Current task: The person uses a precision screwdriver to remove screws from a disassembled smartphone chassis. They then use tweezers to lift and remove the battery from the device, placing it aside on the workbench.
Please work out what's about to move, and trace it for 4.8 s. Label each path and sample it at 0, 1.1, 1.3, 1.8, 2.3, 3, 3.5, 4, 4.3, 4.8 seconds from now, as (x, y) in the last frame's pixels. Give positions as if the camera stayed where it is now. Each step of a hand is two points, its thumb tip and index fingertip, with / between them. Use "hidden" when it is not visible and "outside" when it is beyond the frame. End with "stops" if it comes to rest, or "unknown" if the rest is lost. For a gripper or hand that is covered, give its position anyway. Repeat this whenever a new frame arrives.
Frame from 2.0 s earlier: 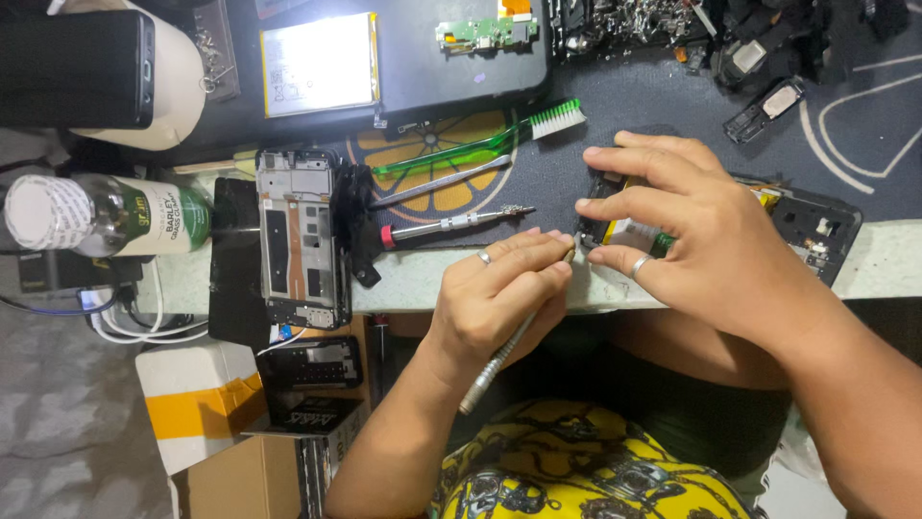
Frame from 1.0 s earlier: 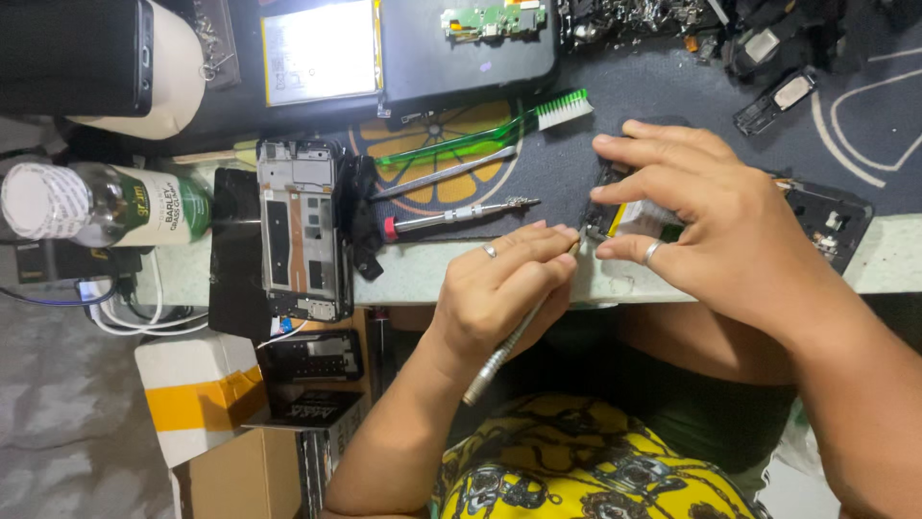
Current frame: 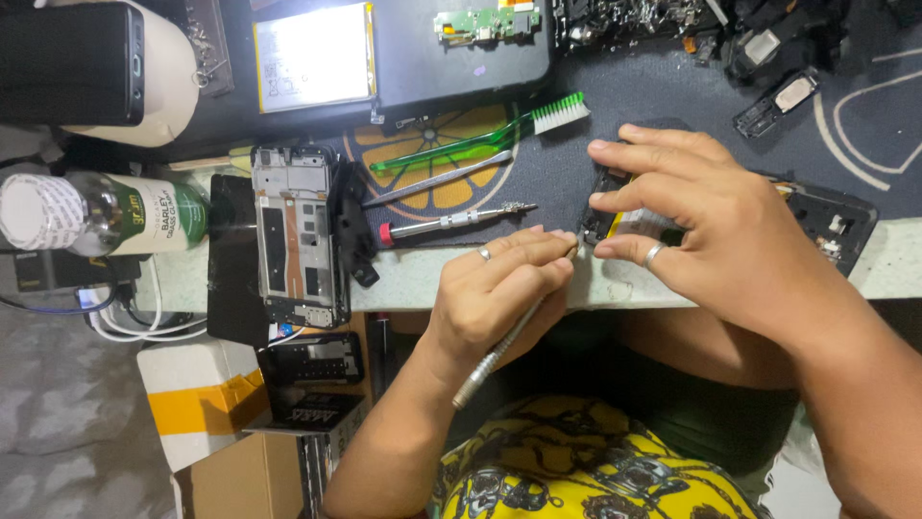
silver precision knife: (516, 326) (534, 336) (520, 312) (516, 314) (521, 319) stops
left hand: (564, 275)/(558, 265) (573, 273)/(571, 265) (573, 257)/(561, 249) (573, 264)/(564, 256) (576, 266)/(568, 256) (576, 274)/(567, 258) (573, 266)/(565, 259) stops
right hand: (606, 254)/(607, 207) (612, 246)/(607, 206) (610, 247)/(608, 207) (605, 234)/(600, 200) (616, 240)/(606, 213) (626, 255)/(626, 247) (624, 238)/(613, 207) (616, 233)/(607, 209) (620, 228)/(606, 194) (600, 222)/(597, 202)

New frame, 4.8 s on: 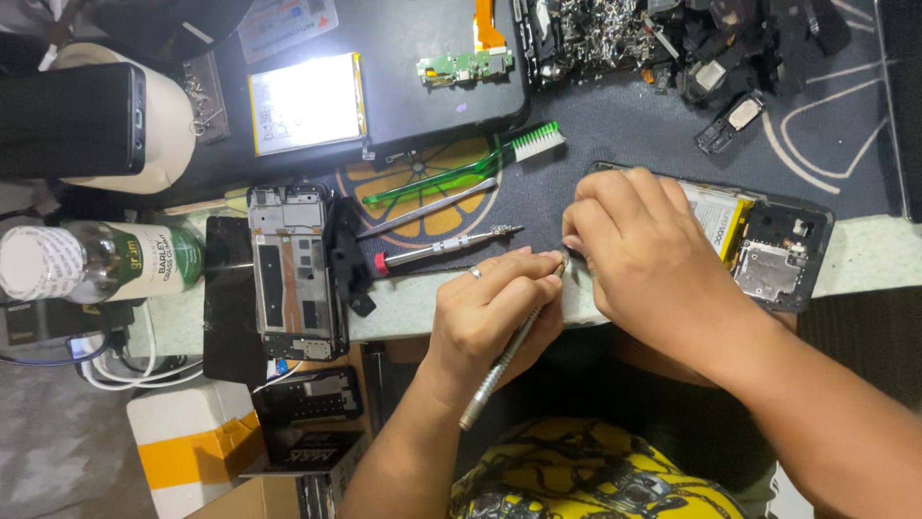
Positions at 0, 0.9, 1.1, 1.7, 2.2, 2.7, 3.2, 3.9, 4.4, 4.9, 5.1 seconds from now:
silver precision knife: (513, 345) (514, 343) (519, 344) (533, 346) (518, 342) (525, 346) (527, 342) (516, 338) (504, 326) (521, 338) (527, 341)
right hand: (578, 243)/(573, 225) (623, 356)/(617, 317) (622, 284)/(636, 249) (592, 266)/(603, 202) stops

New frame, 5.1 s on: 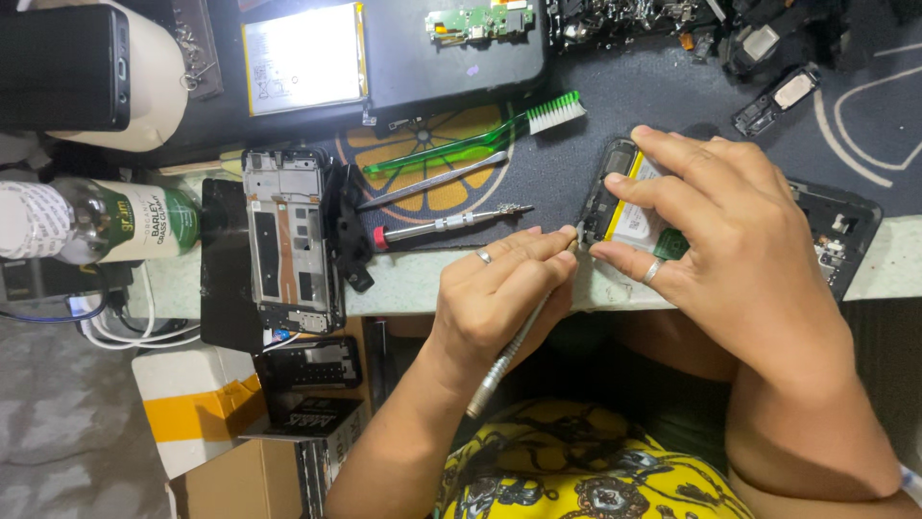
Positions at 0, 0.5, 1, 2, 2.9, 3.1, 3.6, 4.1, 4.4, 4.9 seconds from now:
silver precision knife: (524, 329) (529, 332) (541, 329) (497, 297) (533, 328) (513, 328) (532, 333) (501, 305) (512, 320) (534, 322)
left hand: (566, 266)/(561, 261) (569, 258)/(565, 255) (571, 265)/(571, 253) (559, 256)/(554, 233) (572, 256)/(568, 253) (563, 269)/(555, 264) (568, 267)/(569, 258) (566, 250)/(553, 241) (564, 263)/(553, 262) (574, 249)/(565, 240)

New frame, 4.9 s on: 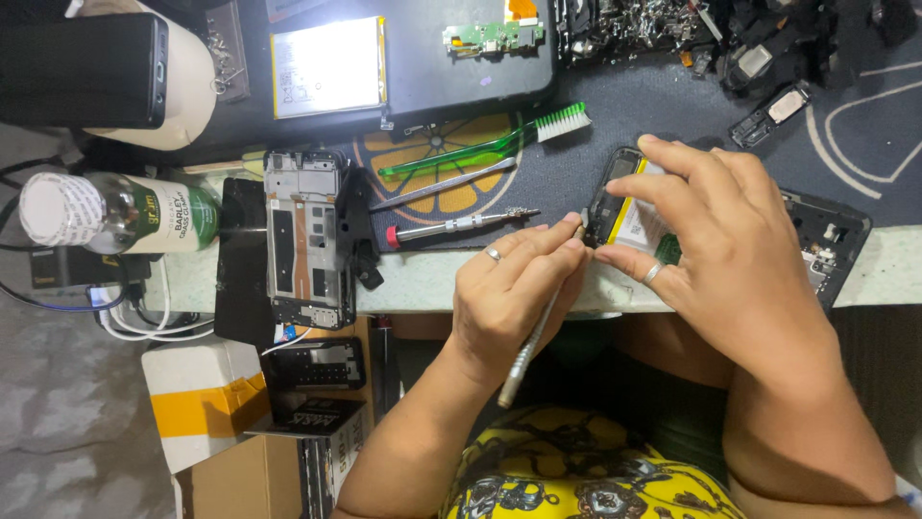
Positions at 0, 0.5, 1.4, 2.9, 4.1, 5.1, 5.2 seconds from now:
silver precision knife: (543, 317) (524, 324) (536, 327) (536, 329) (538, 316) (523, 309) (530, 312)
left hand: (581, 249)/(574, 239) (600, 279)/(580, 271) (578, 270)/(575, 256) (580, 264)/(574, 265) (576, 254)/(571, 256) stops
right hand: (607, 256)/(625, 184) (643, 241)/(621, 229) (612, 276)/(631, 214) (614, 263)/(625, 218) stops

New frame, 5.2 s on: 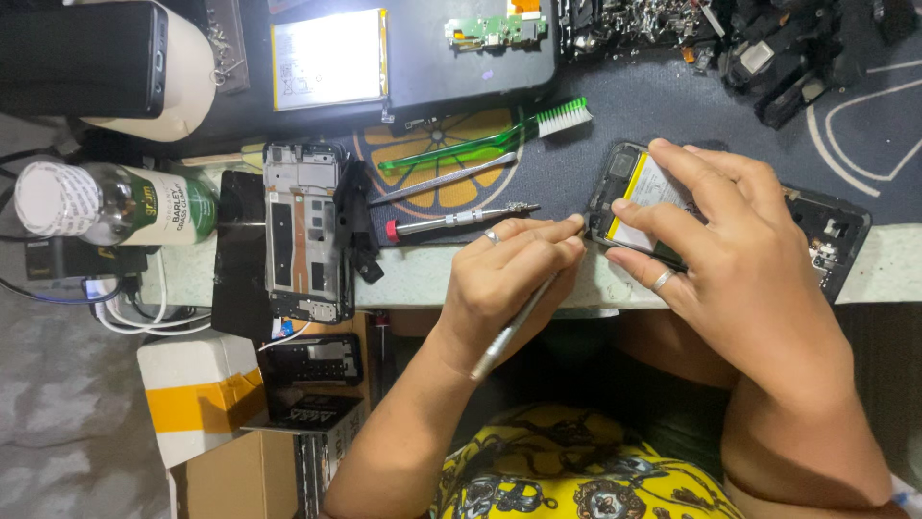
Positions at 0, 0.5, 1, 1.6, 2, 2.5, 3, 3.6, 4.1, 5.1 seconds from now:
silver precision knife: (530, 303) (521, 300) (525, 299) (527, 303) (521, 298) (521, 293) (525, 308) (551, 326) (557, 325) (528, 304)

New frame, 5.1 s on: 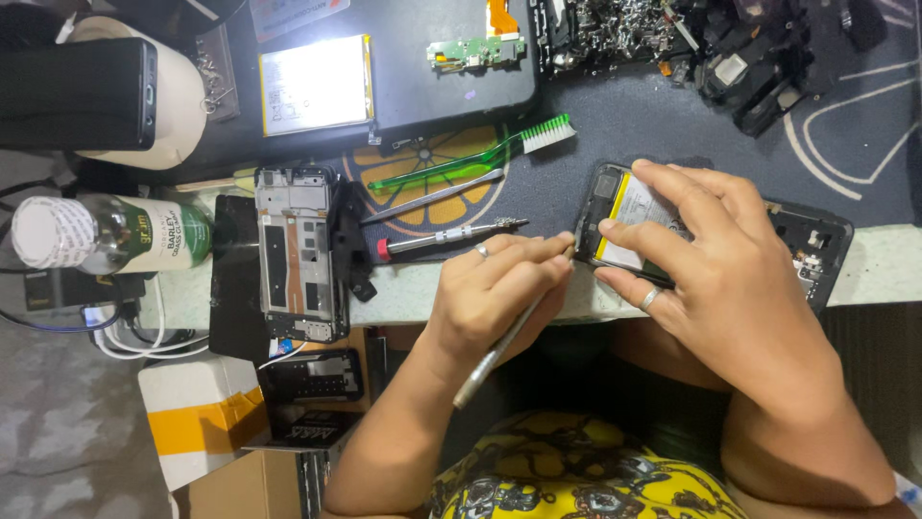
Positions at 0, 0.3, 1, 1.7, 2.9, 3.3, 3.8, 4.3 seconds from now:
silver precision knife: (516, 326) (528, 333) (526, 327) (527, 328) (516, 320) (519, 324) (528, 325) (535, 329)
right hand: (609, 274)/(615, 227) (608, 275)/(614, 227) (608, 274)/(614, 227) (613, 261)/(613, 229) (611, 237)/(598, 227) (633, 202)/(640, 197) (596, 271)/(612, 200) (592, 265)/(601, 204)

